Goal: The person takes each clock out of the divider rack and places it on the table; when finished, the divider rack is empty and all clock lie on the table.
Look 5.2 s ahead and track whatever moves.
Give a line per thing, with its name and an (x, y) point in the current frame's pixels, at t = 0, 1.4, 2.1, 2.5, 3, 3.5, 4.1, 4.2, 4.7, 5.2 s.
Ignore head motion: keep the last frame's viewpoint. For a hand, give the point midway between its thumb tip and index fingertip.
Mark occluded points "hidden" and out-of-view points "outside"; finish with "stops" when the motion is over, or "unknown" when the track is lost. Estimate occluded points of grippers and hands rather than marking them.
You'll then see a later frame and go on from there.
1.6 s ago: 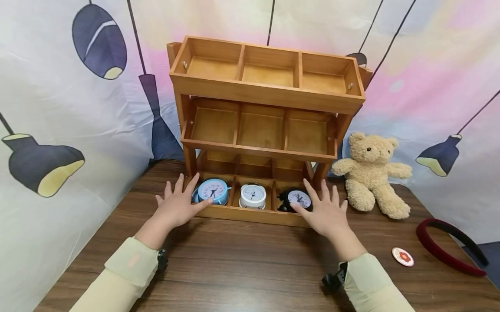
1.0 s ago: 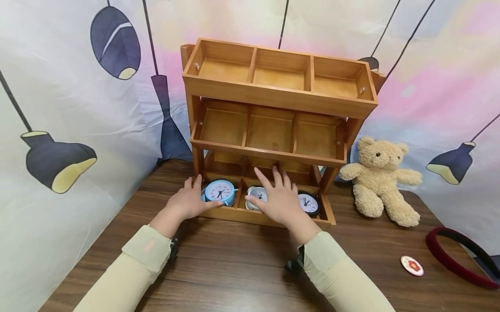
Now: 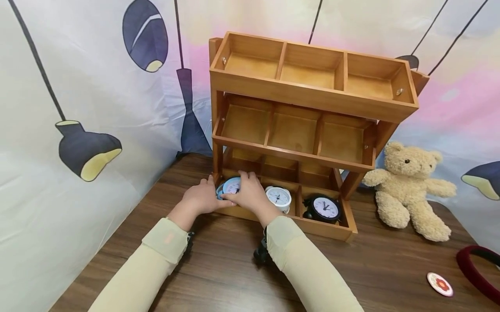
blue alarm clock: (231, 188) (234, 182) (240, 206) (235, 234) (222, 247) (222, 236) (224, 237) (224, 237) (228, 236) (228, 236)
right hand: (223, 183) (227, 173) (224, 196) (220, 231) (207, 246) (206, 236) (208, 236) (208, 236) (215, 218) (251, 188)

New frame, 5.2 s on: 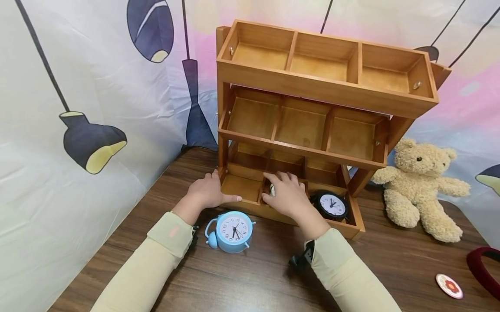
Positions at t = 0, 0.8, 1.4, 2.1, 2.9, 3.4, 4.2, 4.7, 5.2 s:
white alarm clock: (279, 192) (281, 193) (280, 192) (280, 191) (286, 193) (290, 216) (291, 243) (290, 246) (289, 246)
right hand: (257, 184) (269, 191) (269, 193) (270, 188) (273, 186) (276, 207) (277, 235) (275, 240) (273, 240)

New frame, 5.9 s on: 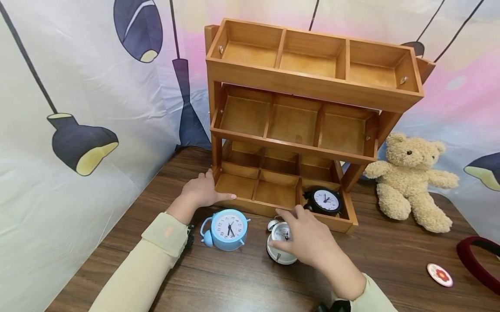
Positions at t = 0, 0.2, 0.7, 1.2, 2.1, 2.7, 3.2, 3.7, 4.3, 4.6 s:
black alarm clock: (324, 201) (324, 201) (324, 201) (319, 199) (320, 198) (322, 195) (329, 195) (341, 213) (359, 241) (366, 250)
right hand: (267, 228) (276, 212) (302, 191) (314, 194) (312, 197) (315, 188) (317, 186) (325, 206) (342, 234) (349, 240)

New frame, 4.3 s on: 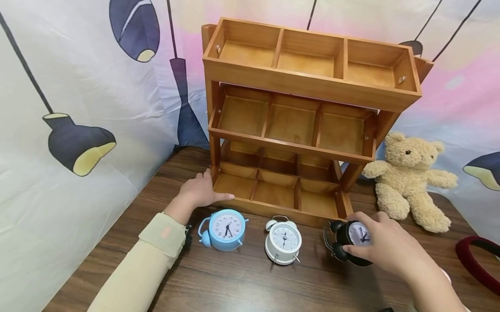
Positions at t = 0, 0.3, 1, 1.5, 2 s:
black alarm clock: (355, 242) (362, 250) (368, 252) stops
right hand: (339, 234) (346, 240) (355, 242) stops

